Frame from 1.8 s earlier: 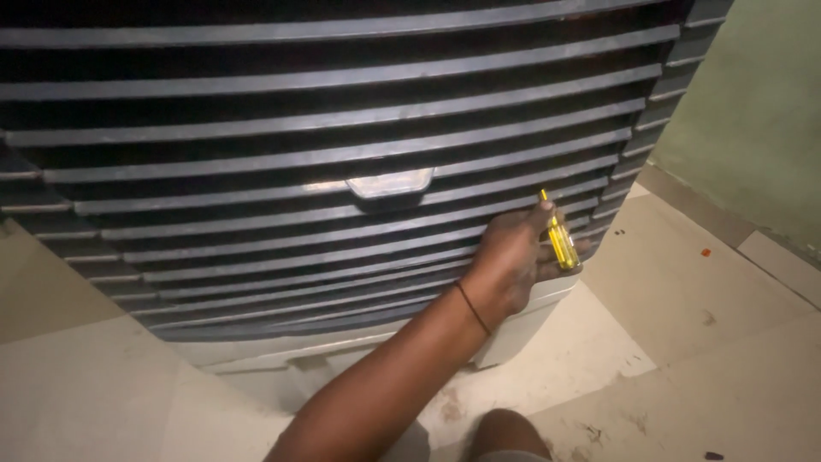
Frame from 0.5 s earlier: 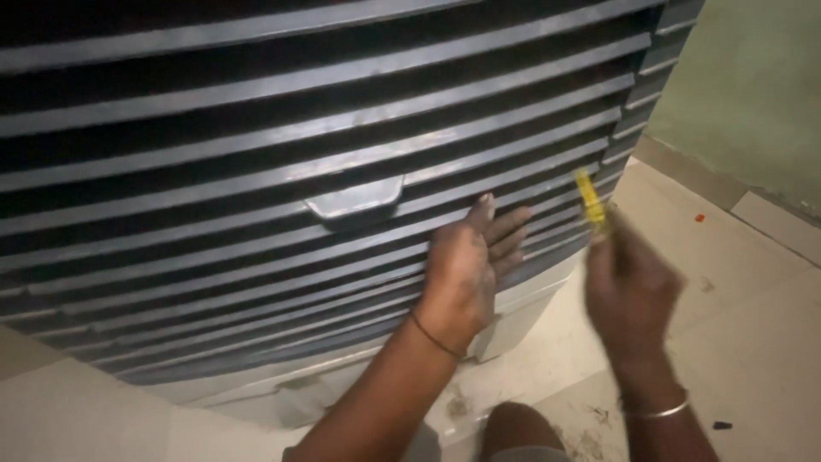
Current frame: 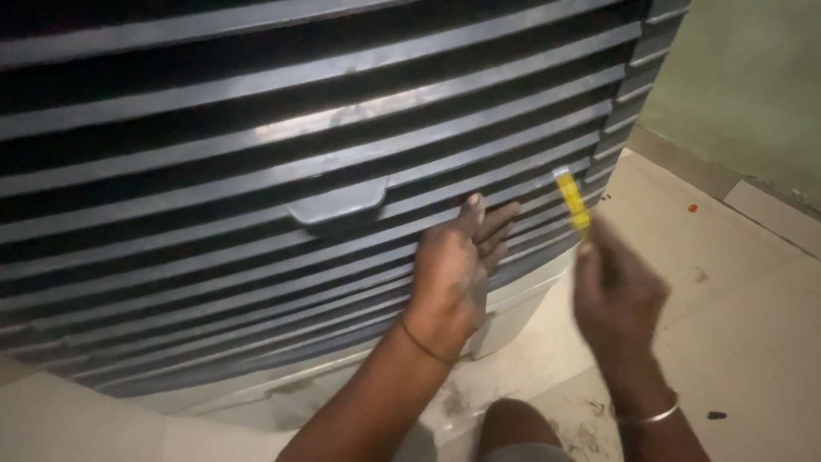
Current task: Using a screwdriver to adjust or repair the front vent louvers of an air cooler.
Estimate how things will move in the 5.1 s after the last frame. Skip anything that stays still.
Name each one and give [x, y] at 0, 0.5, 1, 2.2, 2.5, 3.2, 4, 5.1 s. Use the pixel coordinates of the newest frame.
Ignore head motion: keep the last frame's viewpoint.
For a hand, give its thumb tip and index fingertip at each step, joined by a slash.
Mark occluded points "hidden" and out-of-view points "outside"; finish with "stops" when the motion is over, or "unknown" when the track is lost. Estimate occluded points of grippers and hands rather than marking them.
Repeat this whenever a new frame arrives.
yellow screwdriver: [581, 221] [581, 216] [595, 212] [545, 240] [559, 242] [555, 234] [541, 234] [539, 227]
gray cooler vent louvers with tab: [339, 204] [341, 203] [338, 199] [335, 203] [337, 201] [331, 203] [329, 203] [360, 198]
left hand: [474, 199]/[492, 201] [473, 200]/[490, 204] [474, 202]/[491, 207] [469, 200]/[487, 203] [470, 202]/[487, 206] [470, 203]/[484, 204] [471, 203]/[495, 231] [289, 303]/[312, 296]
right hand: [583, 245]/[588, 216] [576, 238]/[576, 208] [578, 246]/[578, 247] [555, 269]/[558, 234] [574, 267]/[581, 238] [559, 264]/[567, 231] [563, 260]/[562, 232] [531, 256]/[541, 219]

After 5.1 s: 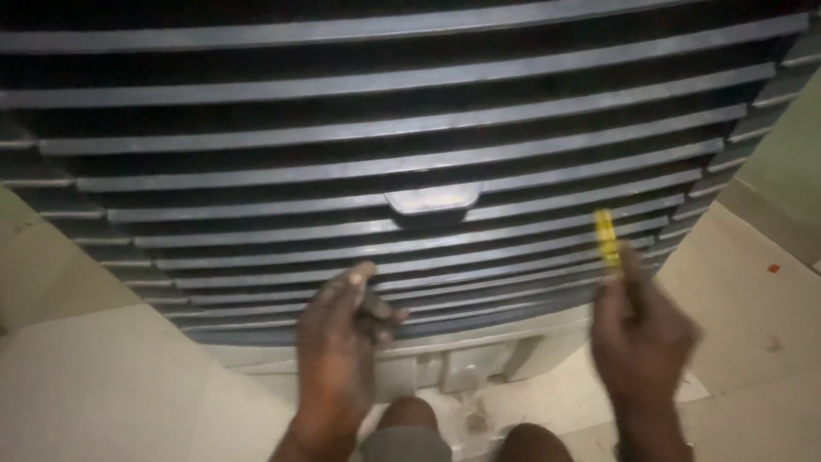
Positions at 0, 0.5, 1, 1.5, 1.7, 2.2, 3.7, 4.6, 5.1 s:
yellow screwdriver: [611, 254] [640, 251] [577, 275] [606, 278] [639, 267] [667, 275] [600, 294] [586, 292] [601, 289]
gray cooler vent louvers with tab: [432, 199] [426, 204] [427, 200] [426, 203] [424, 203] [423, 201] [403, 203] [410, 204] [411, 206]
left hand: [361, 282]/[381, 280] [367, 253]/[383, 261] [385, 246]/[389, 269] [385, 249]/[389, 273] [383, 249]/[388, 277] [383, 247]/[389, 277] [442, 271]/[448, 258] stops
right hand: [598, 281]/[614, 246] [639, 275]/[647, 249] [597, 302]/[612, 271] [604, 303]/[615, 274] [625, 292]/[639, 267] [648, 299]/[663, 275] [599, 324]/[615, 292] [582, 326]/[598, 292] [604, 323]/[615, 292]

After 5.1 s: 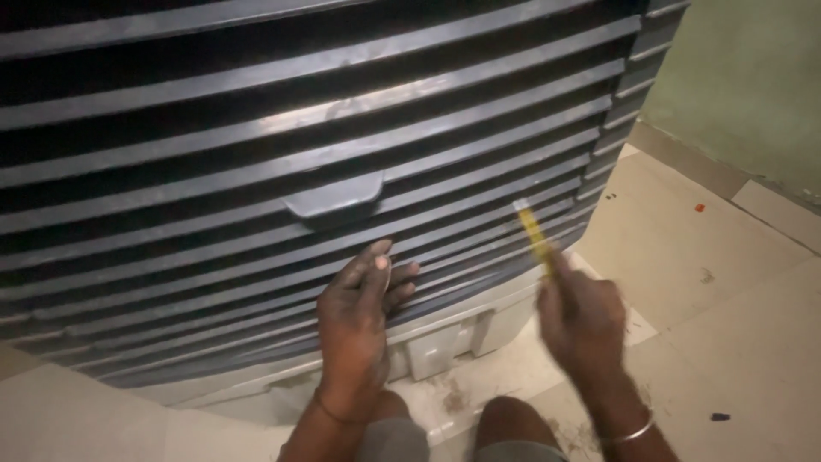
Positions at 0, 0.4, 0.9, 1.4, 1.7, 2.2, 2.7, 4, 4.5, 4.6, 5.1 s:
yellow screwdriver: [541, 249] [569, 240] [563, 241] [573, 231] [575, 230] [575, 231] [570, 229] [525, 242] [533, 246] [573, 233] [585, 218]
left hand: [381, 262]/[388, 245] [379, 262]/[386, 245] [380, 264]/[386, 247] [381, 265]/[387, 245] [379, 262]/[386, 243] [381, 263]/[388, 243] [384, 264]/[392, 243] [451, 271]/[479, 233] [404, 264]/[434, 228] [403, 266]/[430, 232] [407, 266]/[423, 239]
right hand: [549, 281]/[554, 250] [559, 276]/[563, 249] [557, 277]/[558, 250] [562, 266]/[568, 233] [560, 264]/[563, 239] [567, 264]/[569, 238] [564, 259]/[568, 226] [532, 274]/[535, 240] [544, 271]/[544, 238] [577, 252]/[582, 225] [593, 223]/[596, 213]

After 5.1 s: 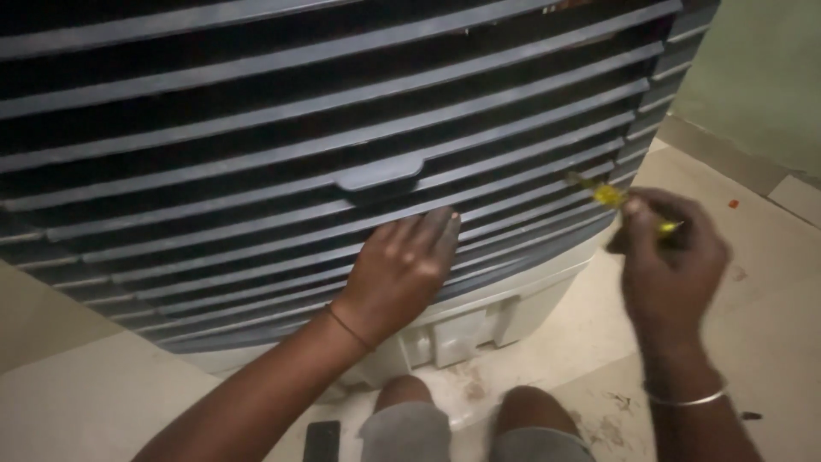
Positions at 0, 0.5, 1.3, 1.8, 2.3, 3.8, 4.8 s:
yellow screwdriver: [616, 200] [533, 236] [619, 219] [633, 214] [610, 221] [570, 227] [577, 251]
left hand: [434, 246]/[450, 219] [434, 247]/[450, 221] [430, 261]/[452, 230] [433, 266]/[450, 242] [437, 270]/[444, 244] [415, 280]/[416, 255] [418, 277]/[410, 256]
right hand: [624, 205]/[627, 195] [562, 252]/[572, 232] [608, 250]/[607, 230] [622, 245]/[625, 223] [611, 251]/[616, 229] [558, 261]/[564, 238] [587, 278]/[596, 265]

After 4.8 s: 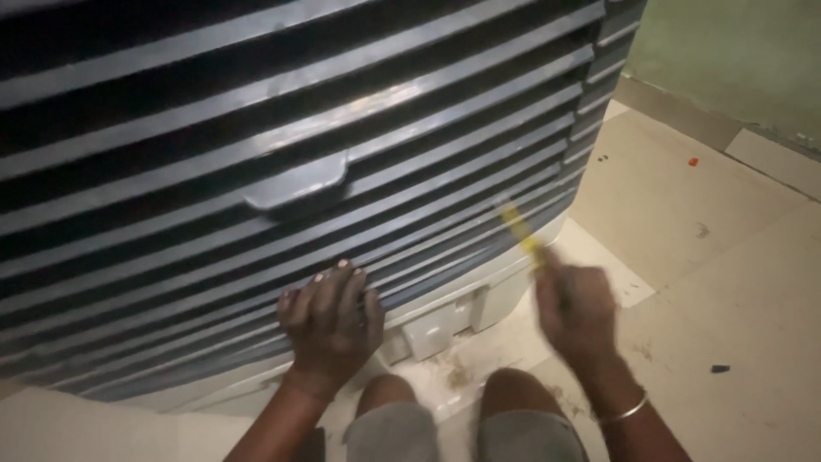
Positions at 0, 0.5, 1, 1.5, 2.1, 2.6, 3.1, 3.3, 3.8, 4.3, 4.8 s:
yellow screwdriver: [531, 244] [505, 267] [505, 264] [563, 230] [552, 229] [521, 242] [579, 214] [547, 243] [516, 246] [500, 256] [533, 244]
gray cooler vent louvers with tab: [298, 184] [302, 182] [302, 168] [313, 164] [325, 170] [337, 166] [339, 166] [336, 168] [340, 161] [342, 171] [342, 168]
left hand: [372, 291]/[359, 272] [366, 292]/[356, 270] [369, 301]/[347, 266] [342, 300]/[327, 274] [304, 301]/[289, 299] [299, 304]/[280, 301] [299, 307]/[281, 303] [299, 308]/[283, 305] [297, 308]/[282, 305] [290, 311]/[275, 309] [280, 307]/[269, 310]
right hand: [544, 270]/[551, 256] [524, 290]/[528, 263] [516, 281]/[517, 254] [559, 246]/[562, 225] [545, 248]/[548, 230] [546, 246]/[548, 226] [567, 241]/[572, 224] [558, 254]/[559, 236] [540, 248]/[543, 229] [529, 251]/[531, 235] [548, 246]/[553, 223]

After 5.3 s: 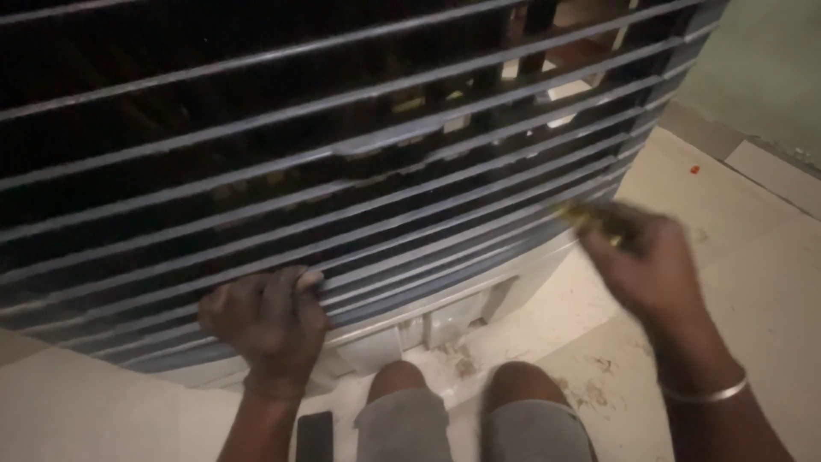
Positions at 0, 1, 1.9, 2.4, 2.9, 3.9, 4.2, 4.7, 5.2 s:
yellow screwdriver: [580, 218] [600, 221] [661, 209] [671, 206] [654, 216] [653, 211] [639, 212] [484, 271] [472, 266]
gray cooler vent louvers with tab: [386, 136] [378, 135] [366, 126] [358, 147] [352, 150] [347, 146] [354, 145] [396, 110] [404, 112]
left hand: [314, 269]/[303, 279] [309, 272]/[296, 272] [309, 274]/[293, 277] [310, 278]/[298, 273] [306, 278]/[292, 276] [303, 275]/[286, 273] [305, 274]/[290, 267] [309, 259]/[301, 255] [108, 324]/[36, 335]
right hand: [590, 221]/[590, 203] [607, 229]/[613, 209] [653, 232]/[654, 212] [676, 216]/[676, 203] [671, 221]/[668, 210] [654, 228]/[655, 212] [640, 227]/[646, 209] [501, 289]/[502, 256] [469, 284]/[469, 260]

